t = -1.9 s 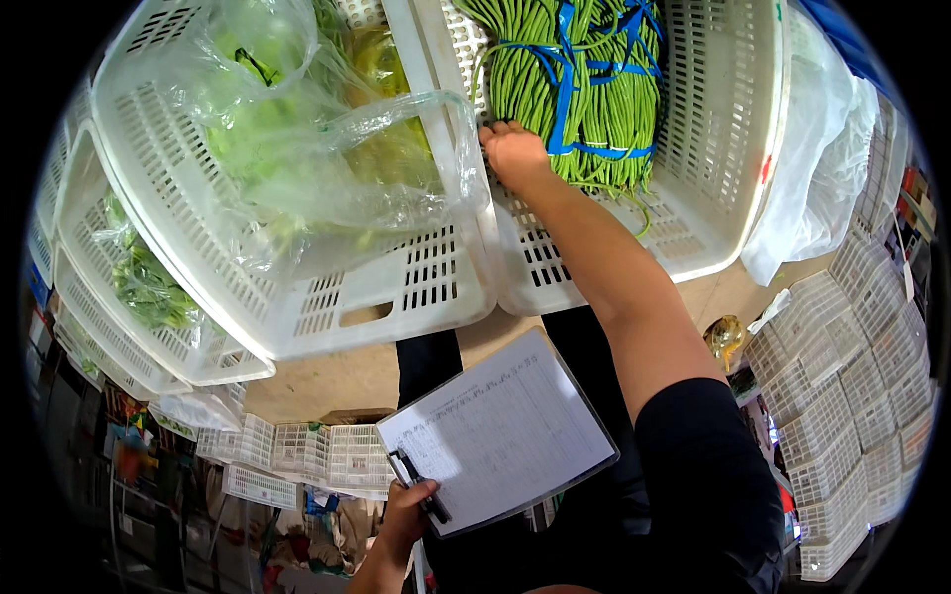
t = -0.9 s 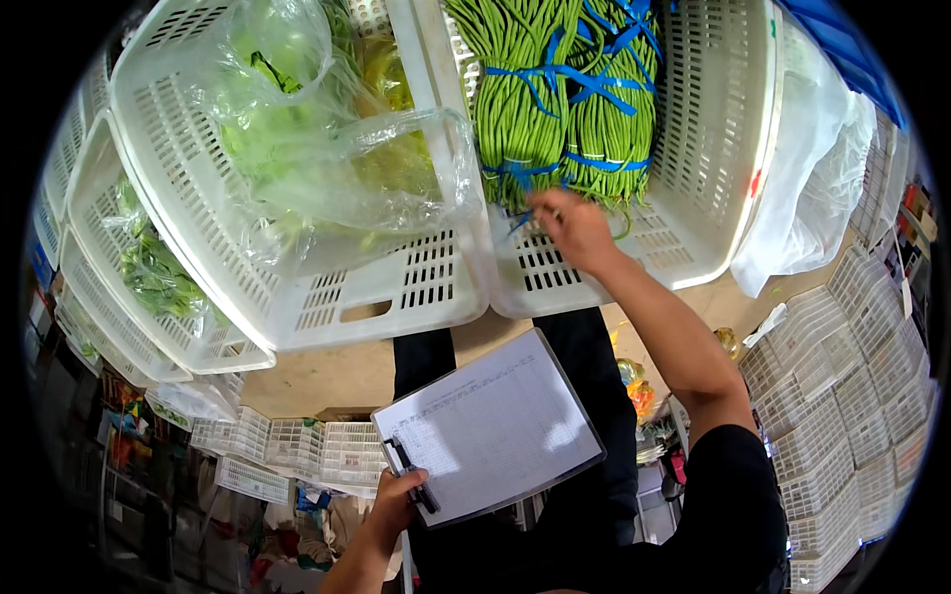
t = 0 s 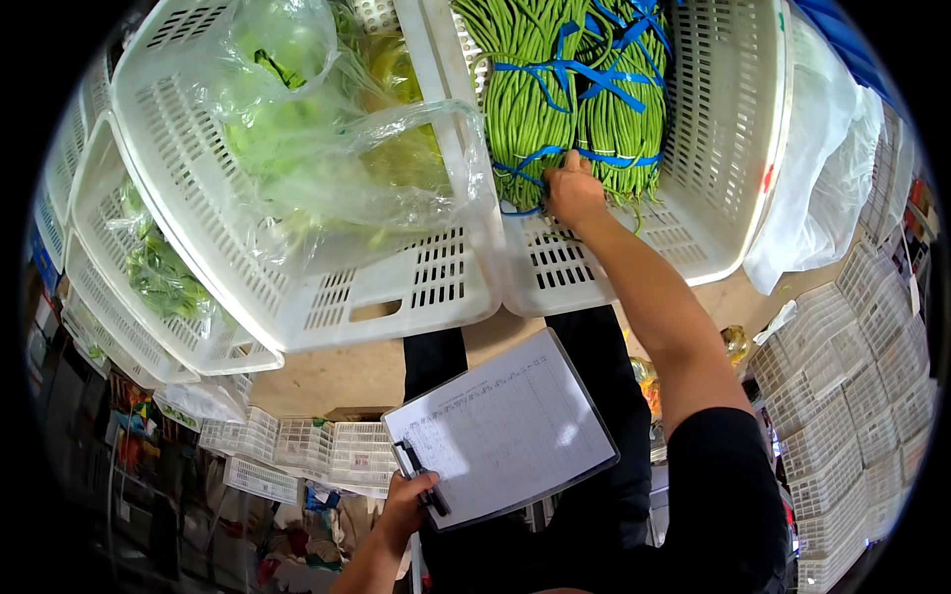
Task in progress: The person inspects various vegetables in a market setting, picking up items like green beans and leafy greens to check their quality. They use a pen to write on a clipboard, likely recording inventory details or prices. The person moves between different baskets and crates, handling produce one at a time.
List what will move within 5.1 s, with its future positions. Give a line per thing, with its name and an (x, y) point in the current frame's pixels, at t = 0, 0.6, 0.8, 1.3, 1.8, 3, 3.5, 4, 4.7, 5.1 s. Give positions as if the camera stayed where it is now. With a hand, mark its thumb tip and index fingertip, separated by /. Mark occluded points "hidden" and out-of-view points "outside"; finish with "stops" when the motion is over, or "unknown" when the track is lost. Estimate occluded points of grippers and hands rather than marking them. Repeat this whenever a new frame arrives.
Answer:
clipboard with paper: (502, 431) (504, 431) (501, 434) (498, 432) (489, 428) (491, 432) (289, 312) stops
black pen: (425, 478) (424, 477) (425, 477) (425, 478) (423, 479) (420, 483) (325, 380) (321, 368) stops
bundle of long green beans: (529, 97) (529, 97) (529, 97) (529, 97) (529, 97) (541, 80) (616, 51) (554, 99) (548, 97) (553, 109)
blue tie ribbon: (525, 171) (524, 193) (552, 198) (534, 161) stops
left hand: (434, 477)/(437, 456) (435, 474)/(438, 453) (437, 476)/(439, 455) (435, 478)/(439, 457) (438, 482)/(440, 461) (434, 483)/(435, 463) (314, 385)/(319, 370) (326, 383)/(350, 375) (527, 161)/(504, 172) (522, 172)/(512, 184)
right hand: (558, 194)/(552, 177) (531, 231)/(545, 222) (594, 235)/(608, 224) (561, 95)/(562, 84) (497, 75)/(499, 72) (526, 170)/(583, 153) (569, 161)/(591, 154) (534, 169)/(587, 158) (538, 179)/(572, 161) (541, 181)/(572, 164)

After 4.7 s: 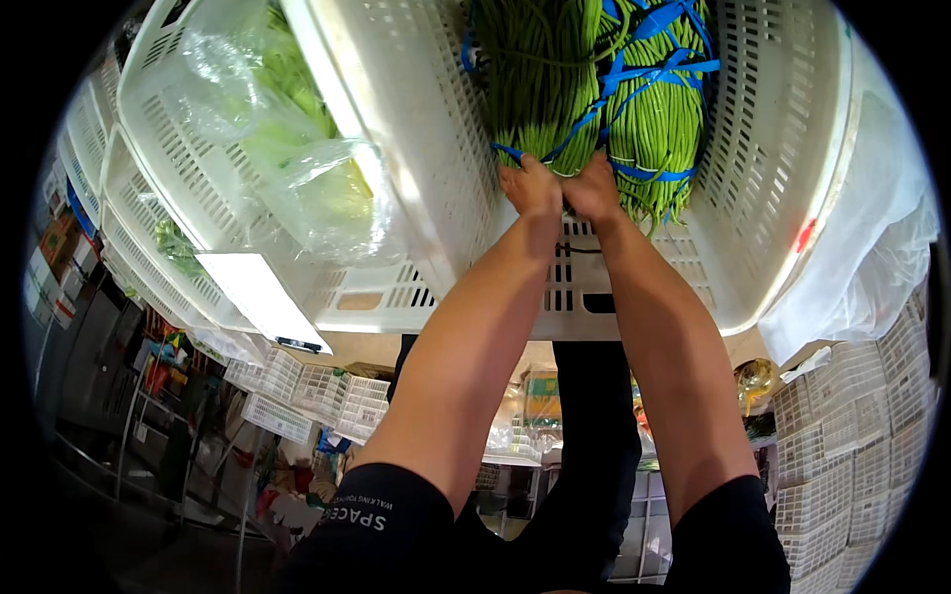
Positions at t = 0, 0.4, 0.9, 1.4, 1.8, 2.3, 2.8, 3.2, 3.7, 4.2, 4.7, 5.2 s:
bundle of long green beans: (545, 83) (545, 98) (550, 100) (575, 113) (578, 119) (604, 98) (580, 112) (582, 146) (766, 537) outside outside (338, 519)
left hand: (525, 156)/(505, 164) (520, 167)/(515, 179) (520, 167)/(516, 166) (533, 181)/(552, 179) (545, 164)/(581, 163) (595, 147)/(596, 145) (568, 153)/(584, 158) (586, 202)/(588, 191) outside outside outside (343, 559)/(346, 541)
right hand: (540, 177)/(590, 158) (541, 180)/(588, 161) (551, 172)/(570, 158) (566, 173)/(585, 167) (594, 167)/(599, 161) (645, 164)/(646, 161) (607, 178)/(631, 176) (607, 240)/(624, 198) outside outside outside (340, 558)/(326, 533)

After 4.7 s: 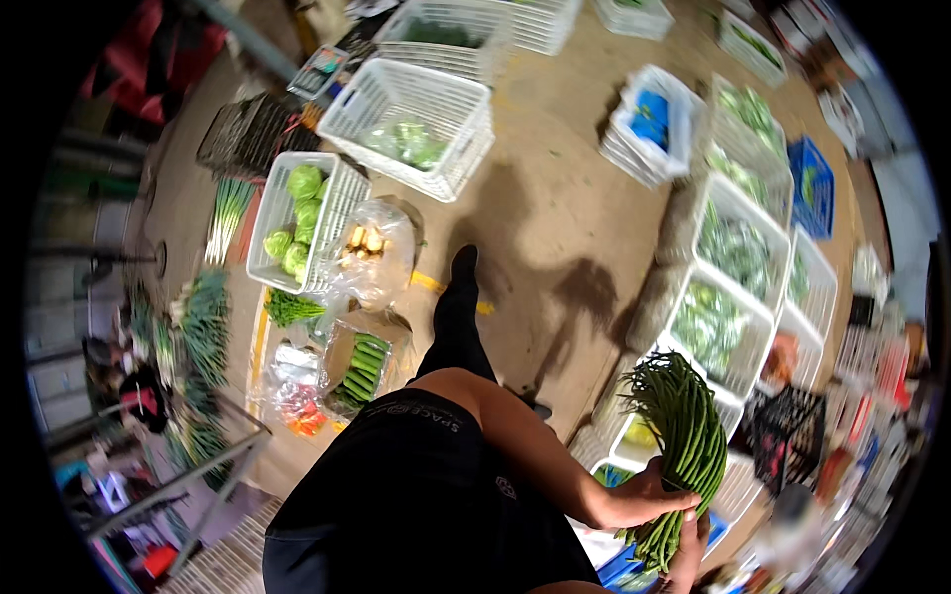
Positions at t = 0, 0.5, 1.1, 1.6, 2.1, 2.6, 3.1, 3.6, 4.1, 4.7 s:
bundle of long green beans: (688, 445) (511, 89) (432, 108) (432, 108) (432, 108) (432, 108) hidden hidden hidden hidden
left hand: (695, 500)/(668, 461) (505, 73)/(488, 79) (466, 157)/(460, 176) (441, 236)/(435, 249) (530, 279)/(520, 284) (539, 302)/(535, 299) (587, 340)/(584, 320) (556, 425)/(571, 410) (553, 444)/(570, 437) (561, 445)/(571, 441)
right hand: (686, 513)/(687, 496) (522, 83)/(555, 96) (527, 179)/(533, 178) (592, 388)/(589, 396) (559, 472)/(560, 469) (517, 490)/(507, 487) (523, 500)/(515, 498) (565, 493)/(558, 493) (585, 467)/(578, 471) (603, 470)/(597, 470)

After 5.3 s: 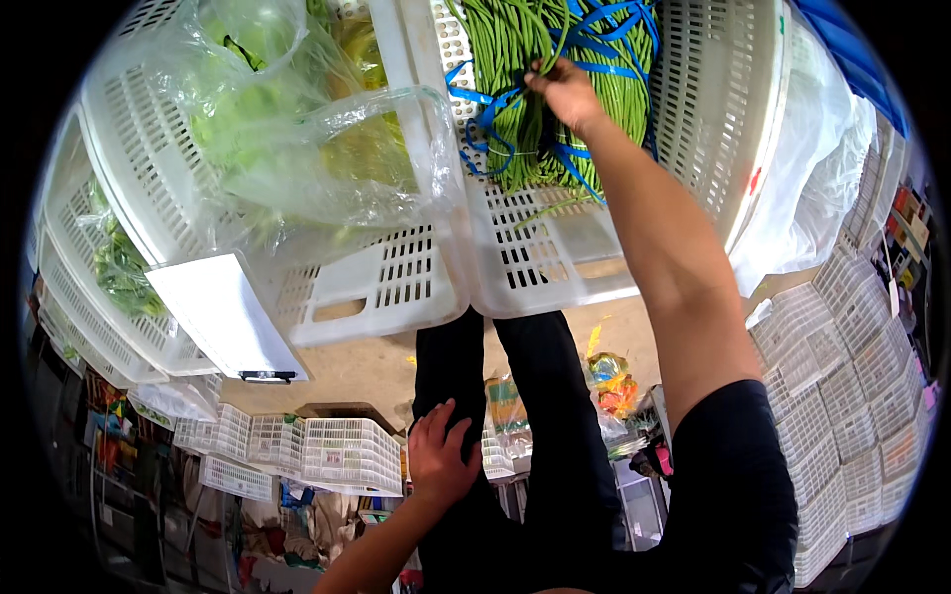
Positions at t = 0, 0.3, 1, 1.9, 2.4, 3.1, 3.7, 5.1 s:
clipboard with paper: (226, 318) (226, 318) (226, 318) (226, 318) (226, 318) (226, 318) (226, 318) (247, 395)
black pen: (267, 374) (267, 374) (267, 374) (267, 374) (267, 374) (267, 374) (267, 374) (294, 414)
few loose long beans: (553, 56) (541, 83) (543, 83) (547, 75) (641, 46) (867, 127) (633, 150) (737, 552)
left hand: (474, 446)/(468, 422) (473, 447)/(466, 424) (474, 448)/(468, 426) (472, 446)/(466, 425) (468, 448)/(464, 426) (474, 442)/(468, 422) (467, 444)/(462, 425) (286, 401)/(296, 380)
right hand: (527, 75)/(539, 69) (524, 116)/(554, 103) (528, 103)/(543, 104) (519, 92)/(525, 99) (625, 62)/(635, 51) (840, 121)/(840, 113) (624, 156)/(636, 164) (708, 582)/(708, 552)

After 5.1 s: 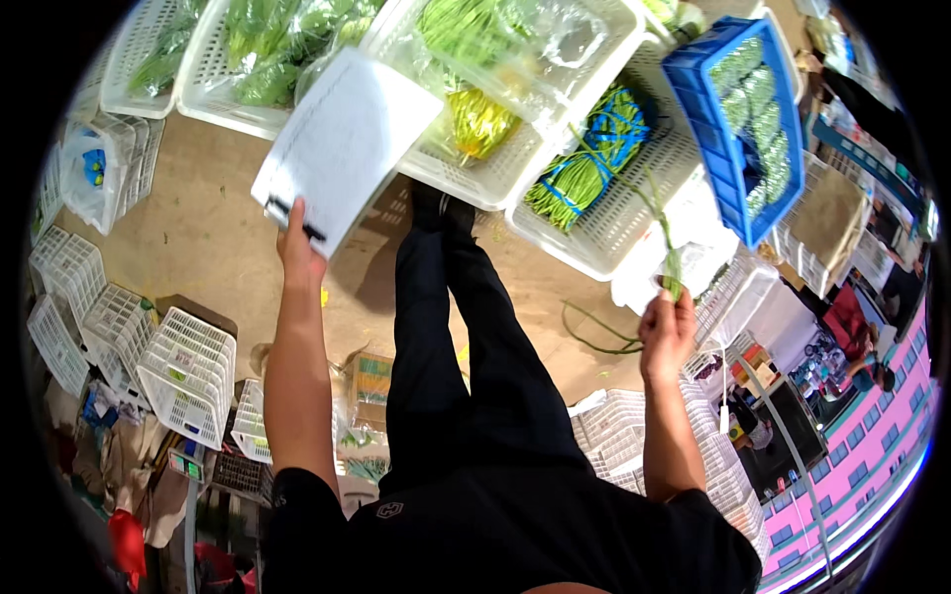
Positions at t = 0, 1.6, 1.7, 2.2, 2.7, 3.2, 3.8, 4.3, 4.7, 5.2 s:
clipboard with paper: (345, 148) (274, 502) (249, 500) (184, 517) (188, 546) (201, 545) (232, 538) (170, 532) (195, 543) outside
black pen: (297, 218) (313, 511) (289, 511) (216, 527) (195, 532) (160, 527) (112, 495) (178, 533) (318, 560) (492, 576)
left hand: (299, 204)/(303, 202) (304, 512)/(314, 504) (277, 508)/(288, 503) (210, 516)/(210, 510) (210, 544)/(209, 532) (228, 549)/(227, 534) (264, 546)/(268, 532) (191, 524)/(187, 502) (181, 528)/(176, 502) (238, 587)/(223, 558)
right hand: (664, 290)/(656, 280) (185, 443)/(184, 437) (168, 439)/(165, 431) (213, 523)/(206, 518) (195, 531)/(192, 526) (158, 527)/(158, 525) (119, 502)/(119, 497) (170, 535)/(171, 523) (295, 570)/(288, 549) outside

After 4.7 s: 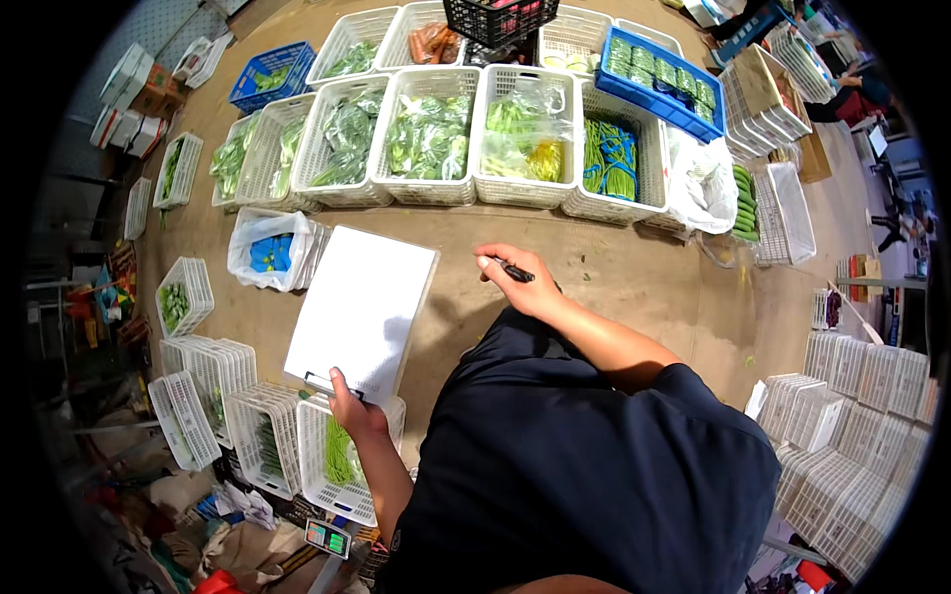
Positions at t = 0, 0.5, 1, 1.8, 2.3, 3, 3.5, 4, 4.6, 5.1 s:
clipboard with paper: (361, 315) (464, 189) (513, 136) (500, 138) (504, 140) (505, 142) (507, 145) (508, 152) (543, 198) (597, 268)
black pen: (508, 269) (641, 186) (632, 168) (552, 188) (546, 191) (554, 191) (557, 183) (544, 198) (505, 247) (567, 285)
left hand: (332, 371)/(339, 361) (419, 241)/(417, 234) (476, 182)/(465, 175) (462, 198)/(450, 186) (462, 207)/(452, 191) (465, 211)/(454, 193) (466, 208)/(455, 191) (453, 211)/(444, 199) (514, 236)/(499, 230) (574, 276)/(562, 283)
right hand: (484, 263)/(481, 255) (616, 165)/(610, 156) (607, 158)/(601, 148) (525, 193)/(515, 174) (526, 195)/(511, 174) (533, 193)/(521, 172) (534, 185)/(525, 160) (534, 196)/(517, 176) (566, 178)/(543, 152) (606, 201)/(606, 202)

